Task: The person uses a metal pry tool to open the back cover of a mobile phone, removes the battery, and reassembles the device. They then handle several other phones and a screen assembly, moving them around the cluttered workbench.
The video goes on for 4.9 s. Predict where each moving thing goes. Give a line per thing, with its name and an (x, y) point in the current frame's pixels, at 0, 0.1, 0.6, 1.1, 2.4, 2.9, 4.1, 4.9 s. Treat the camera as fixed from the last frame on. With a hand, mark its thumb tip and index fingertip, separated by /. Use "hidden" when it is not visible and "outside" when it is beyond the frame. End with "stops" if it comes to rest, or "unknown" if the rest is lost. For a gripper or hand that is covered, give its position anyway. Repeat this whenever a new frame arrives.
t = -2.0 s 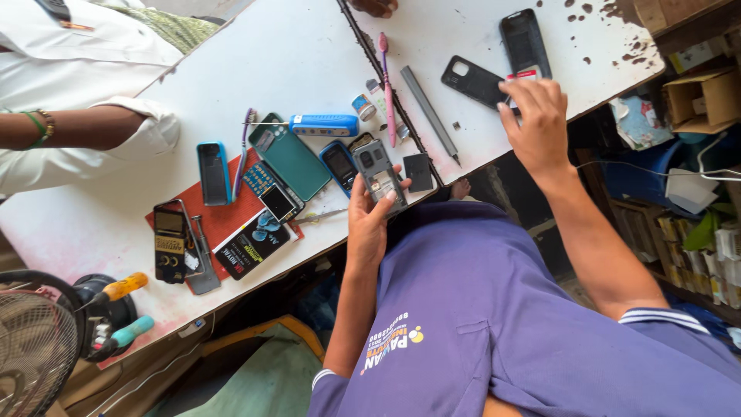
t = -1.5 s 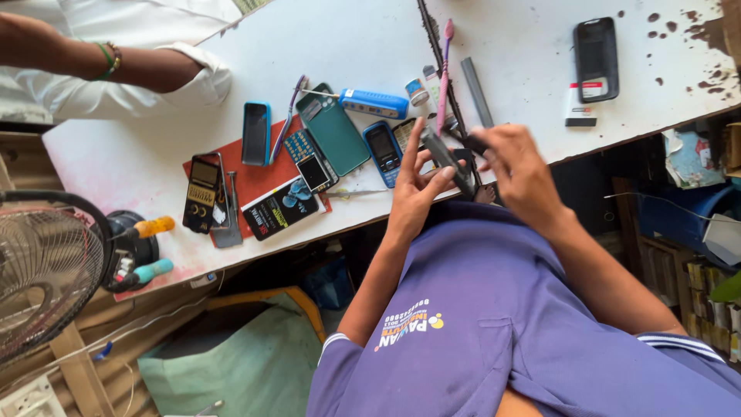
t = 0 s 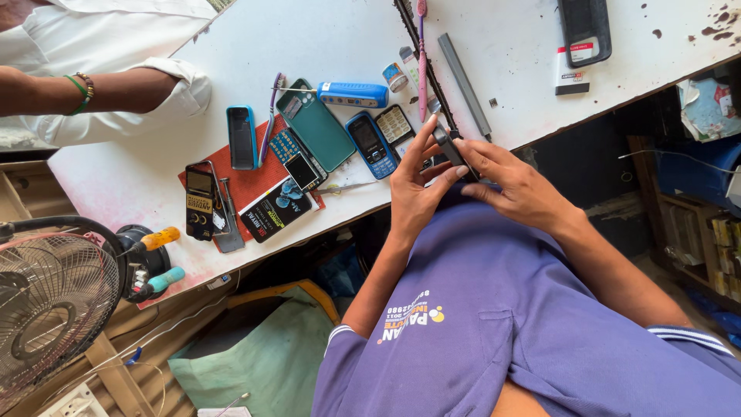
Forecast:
black keypad phone: (452, 151) (452, 149) (454, 171) (461, 153) (451, 128) (453, 129) outside outside
thin metal pry tool: hidden hidden hidden hidden hidden hidden (536, 96) (508, 193)
left hand: (464, 170)/(433, 117) (467, 170)/(438, 118) (438, 164)/(433, 149) (436, 156)/(427, 146) (453, 156)/(437, 152) (460, 166)/(434, 132) (462, 164)/(456, 151) (458, 196)/(444, 193)
right hand: (466, 190)/(456, 141) (465, 194)/(458, 142) (475, 190)/(468, 153) (483, 180)/(497, 127) (477, 158)/(470, 125) (480, 166)/(474, 136) (529, 107)/(534, 83) (503, 185)/(508, 190)

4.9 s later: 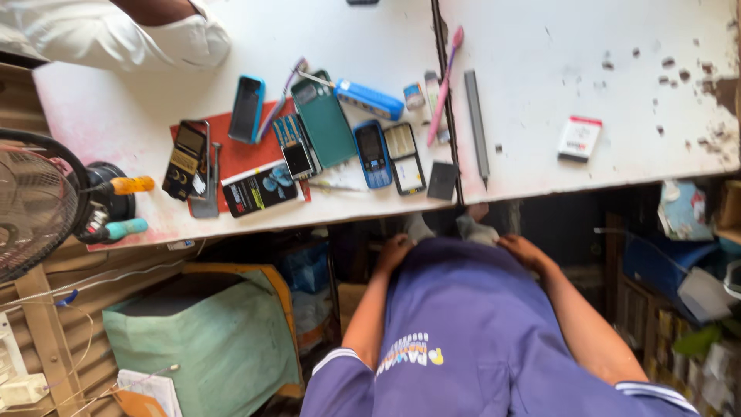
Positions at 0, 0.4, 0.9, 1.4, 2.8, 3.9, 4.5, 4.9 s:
black and gold screen protector: (183, 160) (183, 160) (183, 160) (183, 160) (183, 160) (189, 159) (159, 183) (317, 250)
thin metal pry tool: (479, 237) (465, 261) hidden hidden hidden hidden hidden hidden
left hand: (432, 227)/(419, 220) (427, 251)/(420, 250) (423, 266)/(415, 266) (404, 266)/(392, 254) (391, 280)/(391, 274) (189, 185)/(146, 175) (130, 215)/(104, 204) (282, 263)/(278, 248)
right hand: (477, 229)/(480, 235) (459, 255)/(467, 261) (417, 268)/(422, 272) (381, 261)/(385, 256) (384, 269)/(389, 267) (369, 273)/(378, 267) (355, 291)/(356, 280) (372, 270)/(372, 260)

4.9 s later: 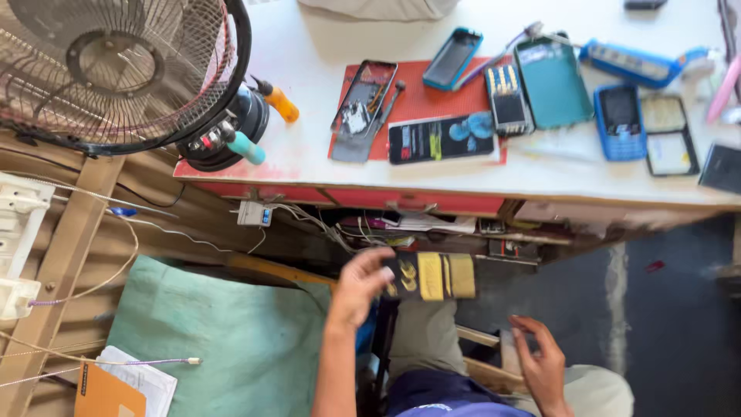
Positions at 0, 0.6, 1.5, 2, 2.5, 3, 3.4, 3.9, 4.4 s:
black and gold screen protector: (430, 276) (381, 254) (335, 231) (339, 203) (342, 197) (342, 180) (385, 129) (417, 109) (433, 80)
phone body with exposed blue keypad board: (506, 97) (506, 97) (506, 97) (520, 98) (525, 95) (537, 114) (537, 117) (543, 114) (537, 118)
left hand: (395, 270)/(394, 249) (334, 224)/(340, 207) (284, 213)/(289, 201) (291, 183)/(294, 170) (294, 181)/(298, 169) (294, 175)/(295, 167) (338, 148)/(331, 139) (372, 129)/(362, 115) (398, 102)/(386, 95)
right hand: (510, 322)/(512, 307) (453, 207)/(483, 147) (452, 173)/(484, 125) (484, 152)/(504, 119) (490, 132)/(515, 112) (522, 154)/(566, 106) (534, 148)/(568, 113) (538, 145)/(574, 115) (532, 147)/(569, 121)

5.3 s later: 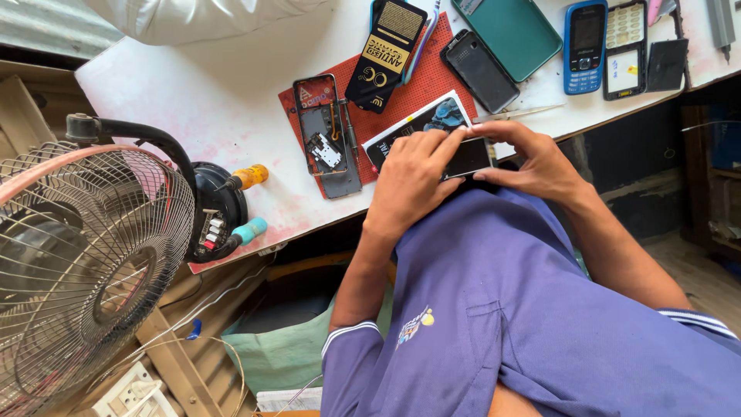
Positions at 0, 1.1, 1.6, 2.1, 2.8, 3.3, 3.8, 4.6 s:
phone body with exposed blue keypad board: (461, 159) (376, 149) (408, 127) (414, 123) (415, 163) (387, 152) (371, 163) (458, 144)
plain black phone back cover: (480, 72) (481, 71) (421, 125) (424, 117) hidden hidden hidden hidden
black phone front housing with grey keypad: hidden hidden (474, 71) (474, 71) (474, 71) (474, 71) (469, 76) (575, 83)
left hand: (460, 182)/(462, 124) (354, 142)/(395, 141) (407, 120)/(393, 96) (431, 120)/(389, 93) (375, 132)/(382, 125) (403, 151)/(380, 130) (389, 159)/(366, 143) (484, 149)/(456, 117)
right hand: (481, 179)/(476, 130) (504, 94)/(508, 79) (435, 158)/(434, 132) (440, 165)/(439, 130) (443, 183)/(433, 162) (464, 130)/(469, 105) (471, 111)/(493, 69) (554, 121)/(593, 71)

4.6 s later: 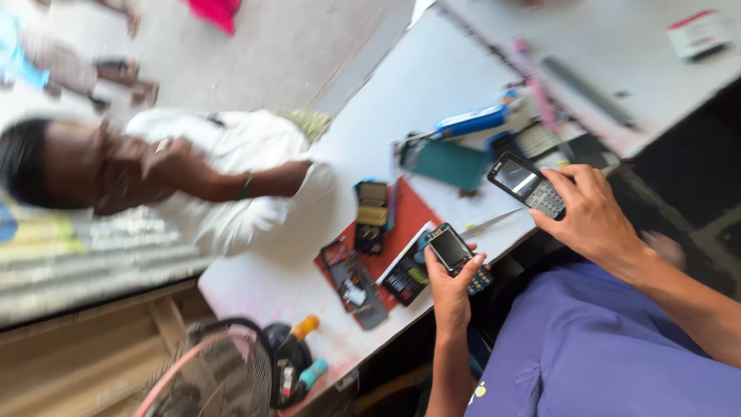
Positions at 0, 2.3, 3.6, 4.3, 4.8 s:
phone body with exposed blue keypad board: (459, 258) outside outside outside outside
left hand: (482, 256)/(452, 236) outside unknown

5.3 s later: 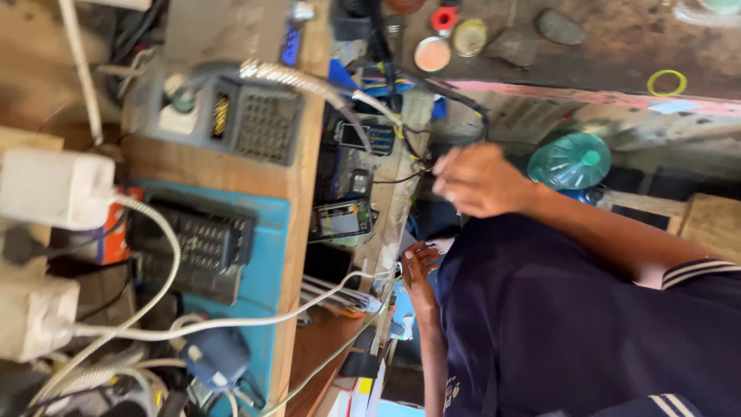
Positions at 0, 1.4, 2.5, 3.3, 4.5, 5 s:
left hand: (406, 252)/(421, 242) (574, 310)/(571, 297) (670, 396)/(659, 383) (654, 370)/(646, 352) outside/(707, 284) outside
right hand: (452, 188)/(446, 170) (580, 33)/outside (601, 256)/(565, 219) (506, 294)/(479, 269) unknown

